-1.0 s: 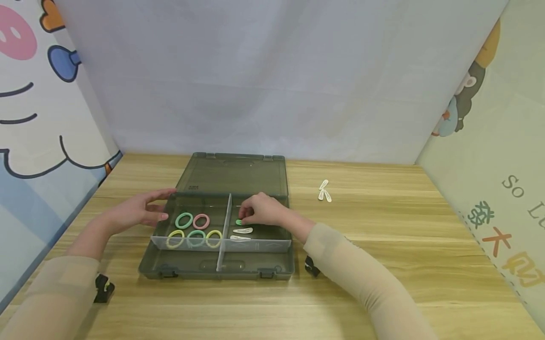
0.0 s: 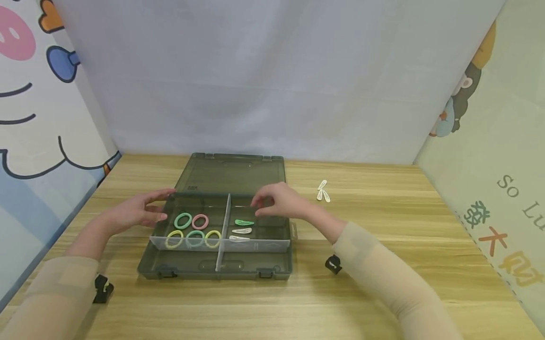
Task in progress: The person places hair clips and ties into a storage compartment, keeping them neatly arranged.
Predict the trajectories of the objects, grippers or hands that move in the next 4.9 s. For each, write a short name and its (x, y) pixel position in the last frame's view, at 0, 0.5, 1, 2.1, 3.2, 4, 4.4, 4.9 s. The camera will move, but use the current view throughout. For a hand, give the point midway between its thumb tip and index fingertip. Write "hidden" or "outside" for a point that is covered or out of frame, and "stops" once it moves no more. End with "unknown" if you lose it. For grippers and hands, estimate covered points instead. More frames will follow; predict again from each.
white hair clip: (319, 195) (319, 195) (319, 195) (315, 195) (312, 194) (304, 187) (299, 183) (281, 192)
right hand: (253, 208) (275, 204) (299, 195) (307, 192) (306, 193) (299, 186) (293, 184) (278, 192)

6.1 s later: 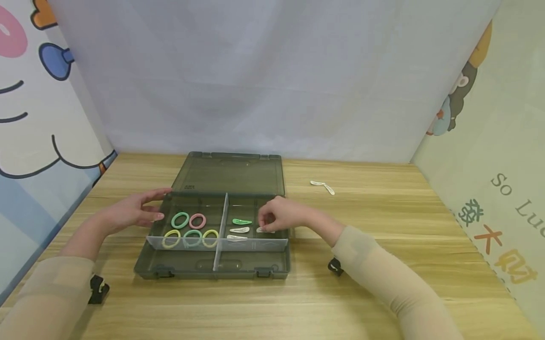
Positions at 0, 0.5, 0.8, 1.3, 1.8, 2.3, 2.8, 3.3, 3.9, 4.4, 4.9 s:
right hand: (261, 226) (262, 233) (261, 232) (262, 226) (272, 217) (291, 198) (307, 183) (311, 178) (311, 181) (309, 185) (308, 187)

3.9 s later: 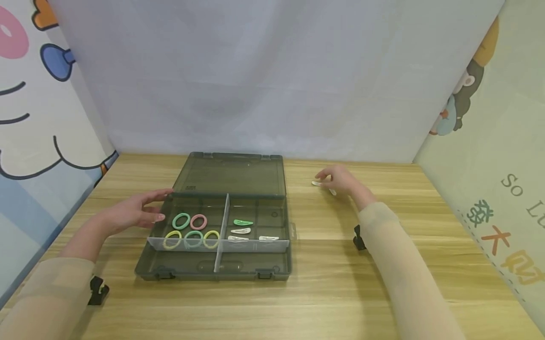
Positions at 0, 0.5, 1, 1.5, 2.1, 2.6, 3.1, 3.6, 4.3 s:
white hair clip: (318, 183) (316, 184) (317, 188) (313, 185) (305, 179) (289, 181) (275, 192) (266, 209) (267, 226)
right hand: (312, 181) (310, 185) (310, 187) (307, 185) (299, 178) (286, 180) (273, 192) (264, 208) (262, 222)

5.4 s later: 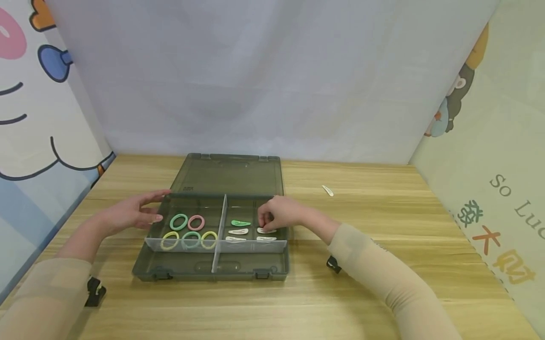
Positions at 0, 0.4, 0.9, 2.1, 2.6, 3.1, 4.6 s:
white hair clip: (328, 191) (328, 191) hidden (326, 189) (326, 190) (327, 190) (319, 184)
right hand: (261, 226) (264, 221) (282, 207) (319, 186) (319, 189) (318, 189) (313, 185)

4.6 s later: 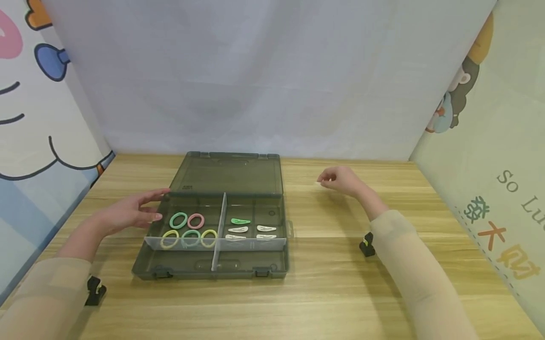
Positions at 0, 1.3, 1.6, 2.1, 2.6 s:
white hair clip: (319, 182) (282, 189) (272, 200) (267, 213) (266, 219)
right hand: (314, 183) (279, 188) (268, 199) (262, 210) (262, 216)

